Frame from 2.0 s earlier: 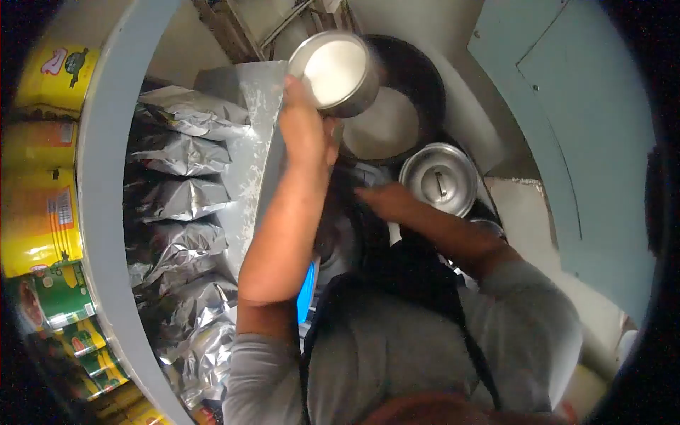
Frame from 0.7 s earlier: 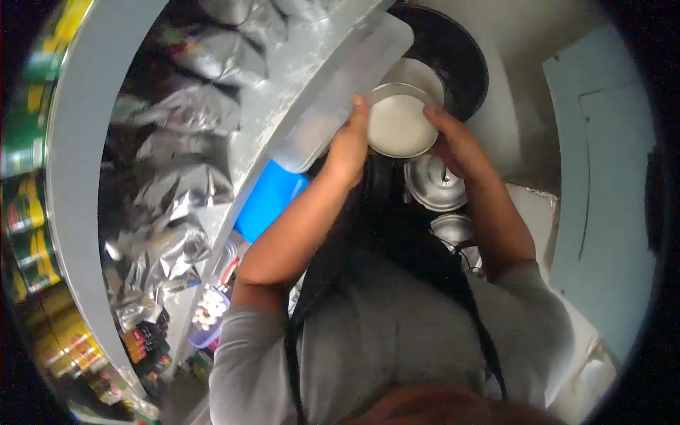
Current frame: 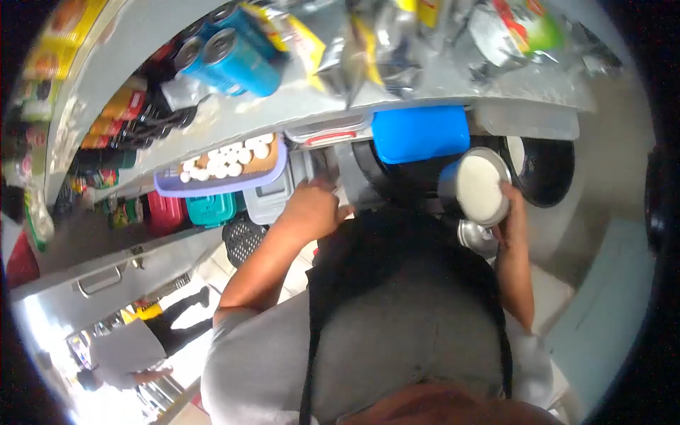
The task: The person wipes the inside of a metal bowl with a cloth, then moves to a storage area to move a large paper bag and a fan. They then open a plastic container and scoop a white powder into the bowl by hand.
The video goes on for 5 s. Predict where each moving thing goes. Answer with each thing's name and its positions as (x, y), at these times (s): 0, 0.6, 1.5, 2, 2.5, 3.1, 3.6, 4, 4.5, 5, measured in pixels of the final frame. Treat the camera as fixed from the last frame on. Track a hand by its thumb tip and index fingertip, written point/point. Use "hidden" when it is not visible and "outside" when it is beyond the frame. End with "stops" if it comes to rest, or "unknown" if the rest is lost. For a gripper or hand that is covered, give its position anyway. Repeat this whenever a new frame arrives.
metal bowl full of white powder: (477, 187) (345, 194) (412, 121) stops
left hand: (347, 210)/(336, 195) (317, 202)/(315, 192) (203, 299)/(220, 279) (214, 283)/(232, 275) (215, 298)/(233, 277) (242, 265)/(251, 253) (239, 283)/(255, 276) (257, 285)/(269, 279) (265, 304)/(279, 292) (251, 271)/(263, 259)
right hand: (507, 182)/(491, 177) (356, 178)/(351, 175) (430, 138)/(426, 138) (287, 257)/(293, 252) (323, 236)/(319, 217) (312, 298)/(321, 290) (330, 304)/(334, 305) (327, 305)/(333, 302) (313, 313)/(318, 311) (339, 288)/(346, 285)

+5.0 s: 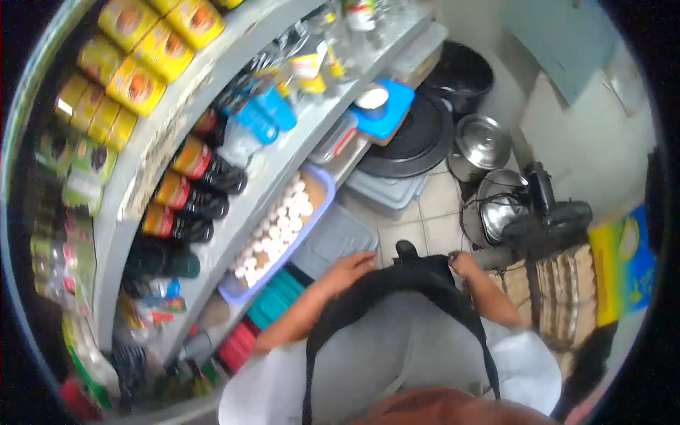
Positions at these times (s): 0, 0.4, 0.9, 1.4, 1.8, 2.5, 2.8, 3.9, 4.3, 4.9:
metal bowl full of white powder: (372, 101) (372, 101) (372, 101) (370, 102) (399, 102) (367, 105) stops
deep metal bowl, partly filled: hidden hidden hidden hidden hidden hidden (385, 80) (343, 263) (346, 363) (341, 410)
left hand: (372, 261)/(373, 252) (347, 260)/(350, 255) (352, 252)/(358, 247) (376, 231)/(377, 226) (378, 223)/(379, 223) (377, 205)/(374, 203) (376, 200)/(374, 197) (339, 275)/(333, 273) (353, 368)/(340, 367) (340, 420)/(335, 415)
right hand: (447, 258)/(449, 254) (418, 238)/(420, 237) (396, 199)/(392, 196) (380, 99)/(385, 105) (409, 93)/(412, 102) (366, 81)/(362, 73) (393, 86)/(395, 81) (363, 244)/(350, 243) (355, 279)/(341, 279) (352, 336)/(343, 335)

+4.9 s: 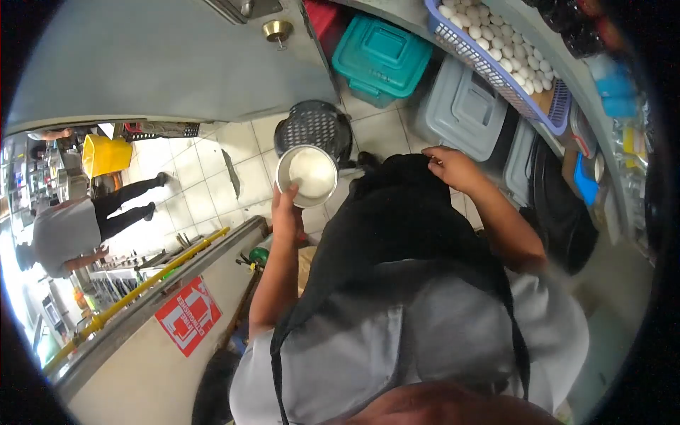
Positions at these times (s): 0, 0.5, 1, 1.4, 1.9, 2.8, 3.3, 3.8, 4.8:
deep metal bowl, partly filled: (307, 176) (308, 160) (285, 133) (247, 124) (251, 122) (270, 127) (296, 170) (291, 181) (293, 193)
teal plastic lid: (382, 54) (382, 56) (384, 64) (378, 74) (382, 83) (382, 79) (385, 81) (376, 106) (365, 99)
teal plastic bin: (377, 93) (375, 89) (373, 96) (362, 108) (366, 127) (373, 117) (375, 123) (372, 149) (351, 137)
left hand: (294, 183)/(290, 168) (297, 164)/(292, 156) (274, 136)/(273, 129) (235, 120)/(242, 112) (236, 116)/(241, 113) (254, 136)/(253, 127) (284, 183)/(280, 176) (280, 195)/(276, 187) (284, 205)/(281, 198)
right hand: (431, 163)/(426, 150) (383, 65)/(383, 51) (382, 78)/(388, 65) (380, 87)/(387, 75) (378, 134)/(383, 132) (390, 55)/(390, 39) (384, 78)/(390, 62) (377, 107)/(381, 94) (355, 77)/(364, 67)

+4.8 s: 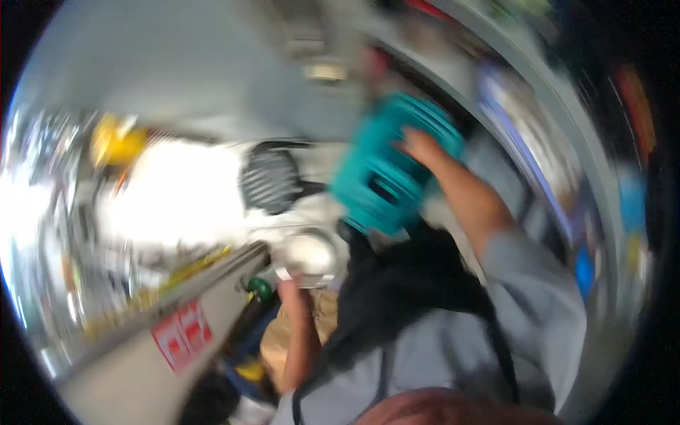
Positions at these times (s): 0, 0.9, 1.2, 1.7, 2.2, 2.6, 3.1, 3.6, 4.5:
deep metal bowl, partly filled: (306, 258) (289, 222) (303, 216) (324, 211) (315, 235) (321, 251) (323, 245) (320, 241) (323, 246)
teal plastic lid: (395, 165) (419, 197) (466, 198) (486, 182) (439, 155) stops
teal plastic bin: (372, 197) (393, 172) stops
left hand: (295, 271)/(292, 259) (279, 232)/(282, 223) (299, 230)/(294, 219) (316, 222)/(310, 213) (308, 244)/(303, 239) (315, 257)/(312, 256) (316, 250)/(313, 249) (313, 246)/(309, 245) (316, 253)/(314, 251)
right hand: (391, 143)/(402, 131) (424, 189)/(433, 191) (482, 184)/(485, 197) (503, 181)/(515, 184) (394, 151)/(392, 150) (387, 153)/(384, 149) (392, 163)/(390, 157) (392, 158)/(393, 151) (373, 171)/(370, 170)

